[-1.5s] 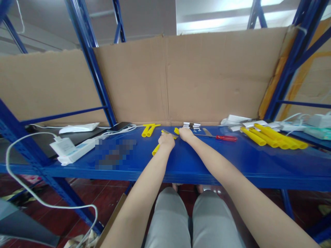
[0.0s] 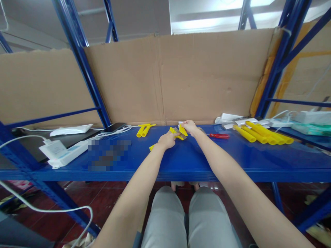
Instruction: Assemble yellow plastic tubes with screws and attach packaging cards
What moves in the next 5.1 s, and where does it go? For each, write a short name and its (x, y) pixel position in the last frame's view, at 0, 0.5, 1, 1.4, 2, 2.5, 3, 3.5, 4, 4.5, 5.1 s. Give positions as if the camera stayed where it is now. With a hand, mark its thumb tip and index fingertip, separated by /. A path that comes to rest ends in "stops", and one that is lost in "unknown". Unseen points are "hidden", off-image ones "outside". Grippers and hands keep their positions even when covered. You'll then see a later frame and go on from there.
yellow T-shaped scraper handle: (167, 140) (166, 139) (167, 139) (167, 139) (167, 139) (167, 139) (166, 139) (165, 139) (165, 139) (164, 139) (159, 138)
yellow plastic cover plate: (183, 130) (181, 130) (178, 129) (178, 129) (178, 129) (178, 129) (178, 130) (179, 133) (180, 135) (179, 137) (179, 141)
metal scraper blade: (179, 133) hidden hidden hidden hidden hidden hidden (185, 137) stops
left hand: (174, 139)/(180, 133) (174, 137)/(180, 133) (174, 136)/(180, 132) (174, 136)/(179, 132) (174, 136)/(174, 129) (174, 136)/(177, 130) (173, 136)/(177, 131) (173, 137)/(177, 133) (173, 138)/(176, 134) (172, 138)/(172, 135) (165, 136)/(164, 129)
right hand: (181, 126)/(179, 125) (178, 128)/(175, 125) (178, 127)/(176, 125) (179, 126)/(177, 125) (179, 126)/(177, 126) (179, 127)/(177, 127) (177, 128)/(176, 128) (179, 130)/(178, 130) (175, 132)/(178, 133) (175, 135)/(177, 134) (181, 135)/(182, 135)

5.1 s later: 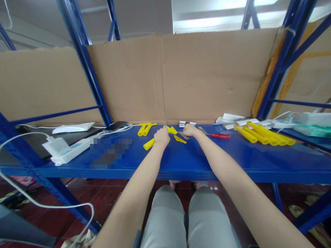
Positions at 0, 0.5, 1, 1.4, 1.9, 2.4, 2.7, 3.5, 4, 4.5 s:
yellow T-shaped scraper handle: (160, 137) (161, 138) (162, 138) (162, 138) (164, 138) (166, 139) stops
left hand: (166, 135)/(165, 129) (168, 135)/(167, 131) (169, 136)/(169, 130) (170, 136)/(169, 130) (171, 137)/(172, 132) (173, 138)/(174, 134) (174, 138)/(175, 134) (174, 137)/(176, 134) (175, 138)/(177, 133) (175, 138)/(180, 129)
right hand: (182, 135)/(183, 135) (186, 139)/(185, 138) (187, 140)/(186, 139) (188, 139)/(187, 136) (189, 136)/(188, 136) (184, 133)/(185, 133) (183, 130)/(184, 129) (183, 132)/(185, 133) (185, 135)/(187, 133) (184, 134)/(187, 134)

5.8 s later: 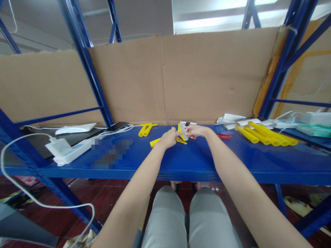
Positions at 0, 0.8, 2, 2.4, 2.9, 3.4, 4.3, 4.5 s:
left hand: (175, 137)/(183, 133) (177, 138)/(184, 133) (180, 138)/(188, 132) (175, 134)/(182, 130) (174, 135)/(182, 127) (175, 135)/(182, 129) (174, 136)/(179, 127) (175, 136)/(179, 126)
right hand: (181, 136)/(187, 135) (184, 139)/(189, 138) (182, 126)/(187, 128) (181, 129)/(184, 131) (181, 130)/(185, 132) (183, 132)/(186, 133) stops

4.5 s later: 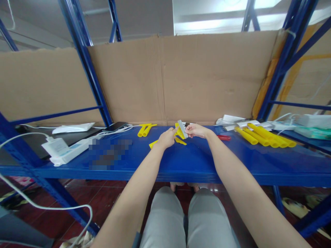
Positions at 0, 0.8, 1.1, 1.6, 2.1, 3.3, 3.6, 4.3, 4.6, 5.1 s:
metal scraper blade: (183, 129) (182, 131) (182, 130) (186, 122) (187, 125) (184, 130) (181, 128) (176, 129) (175, 129) (173, 129)
left hand: (174, 136)/(178, 127) (174, 136)/(179, 125) (174, 136)/(179, 125) (174, 138)/(178, 127) (175, 138)/(179, 128) (175, 137)/(186, 133) (173, 136)/(183, 131) (171, 136)/(178, 130) (171, 136)/(175, 129) (168, 136)/(174, 129)
right hand: (183, 133)/(187, 132) (182, 135)/(186, 134) (183, 134)/(186, 133) (187, 123)/(184, 121) (183, 119)/(188, 124) (181, 125)/(186, 130) (182, 133)/(185, 134) (184, 135)/(187, 136) (176, 142)/(185, 141) (179, 143)/(184, 142)

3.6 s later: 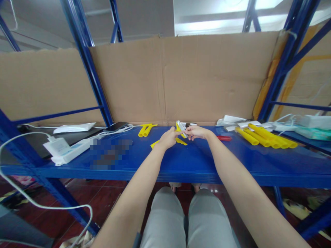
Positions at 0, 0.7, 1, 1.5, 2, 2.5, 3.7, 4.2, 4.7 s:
yellow plastic cover plate: (181, 141) (181, 141) (181, 142) (182, 141) (186, 141) (187, 131) (184, 129) stops
metal scraper blade: (182, 129) (177, 129) (175, 129) (174, 129) (174, 129) (177, 128) hidden hidden hidden
left hand: (174, 136)/(183, 132) (171, 136)/(178, 131) (171, 136)/(176, 130) (169, 136)/(175, 130) (169, 136)/(174, 130) (172, 136)/(178, 131) (177, 137)/(183, 132) (177, 137)/(179, 131) (177, 137)/(179, 130)
right hand: (183, 134)/(185, 134) (185, 135)/(187, 137) (177, 142)/(186, 142) (179, 144)/(185, 142) (186, 144)/(187, 142) (187, 132)/(189, 131) (184, 130)/(185, 130) stops

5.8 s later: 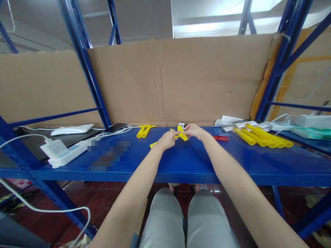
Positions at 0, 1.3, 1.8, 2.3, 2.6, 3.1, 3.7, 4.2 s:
right hand: (181, 134)/(183, 131) (181, 130)/(183, 131) (180, 130)/(181, 131) (193, 132)/(190, 128) (190, 131)/(189, 133) (193, 134)/(191, 134) (196, 135)/(192, 133) (194, 136)/(192, 136)

